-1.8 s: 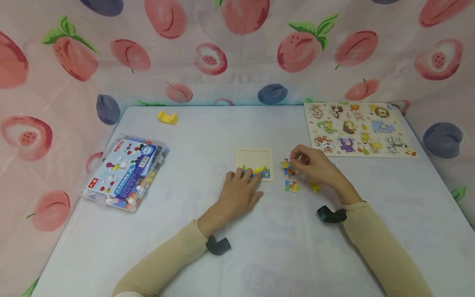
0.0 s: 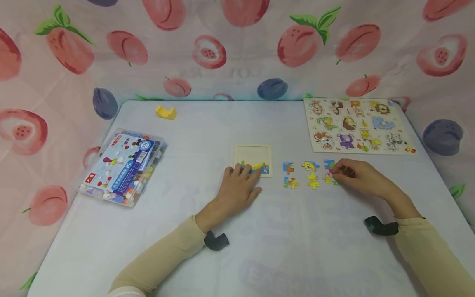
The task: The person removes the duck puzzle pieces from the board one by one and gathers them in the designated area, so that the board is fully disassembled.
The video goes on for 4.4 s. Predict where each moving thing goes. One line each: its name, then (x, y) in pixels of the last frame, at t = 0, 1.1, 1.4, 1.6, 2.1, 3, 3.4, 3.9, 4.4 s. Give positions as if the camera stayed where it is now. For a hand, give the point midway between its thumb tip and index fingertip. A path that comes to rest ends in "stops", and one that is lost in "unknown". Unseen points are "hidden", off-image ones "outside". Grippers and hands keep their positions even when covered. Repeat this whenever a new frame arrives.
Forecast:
blue and green corner puzzle piece: (243, 165) (243, 165) (243, 165) (242, 167) (243, 166) (255, 165) (267, 172) (281, 188) (290, 196)
right hand: (333, 177) (253, 161) (248, 164) (247, 164) (245, 163) (257, 159) (272, 166) (284, 181) (292, 189)

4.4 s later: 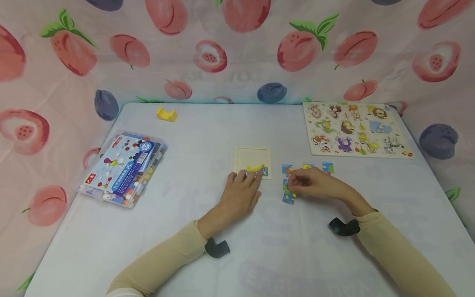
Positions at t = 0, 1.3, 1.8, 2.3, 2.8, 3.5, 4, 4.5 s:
yellow and blue edge puzzle piece: (253, 169) (253, 169) (253, 169) (253, 169) (251, 169) (254, 167) (265, 170) (286, 183)
right hand: (291, 190) (288, 191) (277, 177) (253, 166) (251, 168) (254, 162) (268, 164) (284, 177)

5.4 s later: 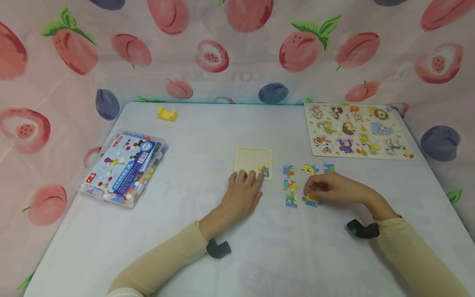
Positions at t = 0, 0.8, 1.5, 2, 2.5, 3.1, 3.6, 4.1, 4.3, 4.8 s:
blue and yellow corner puzzle piece: (265, 172) (265, 172) (265, 172) (263, 172) (264, 171) (264, 171) (274, 173) (296, 179) (304, 184) (319, 197)
right hand: (309, 196) (304, 191) (270, 169) (263, 169) (265, 168) (265, 166) (275, 166) (299, 173) (305, 177) (319, 189)

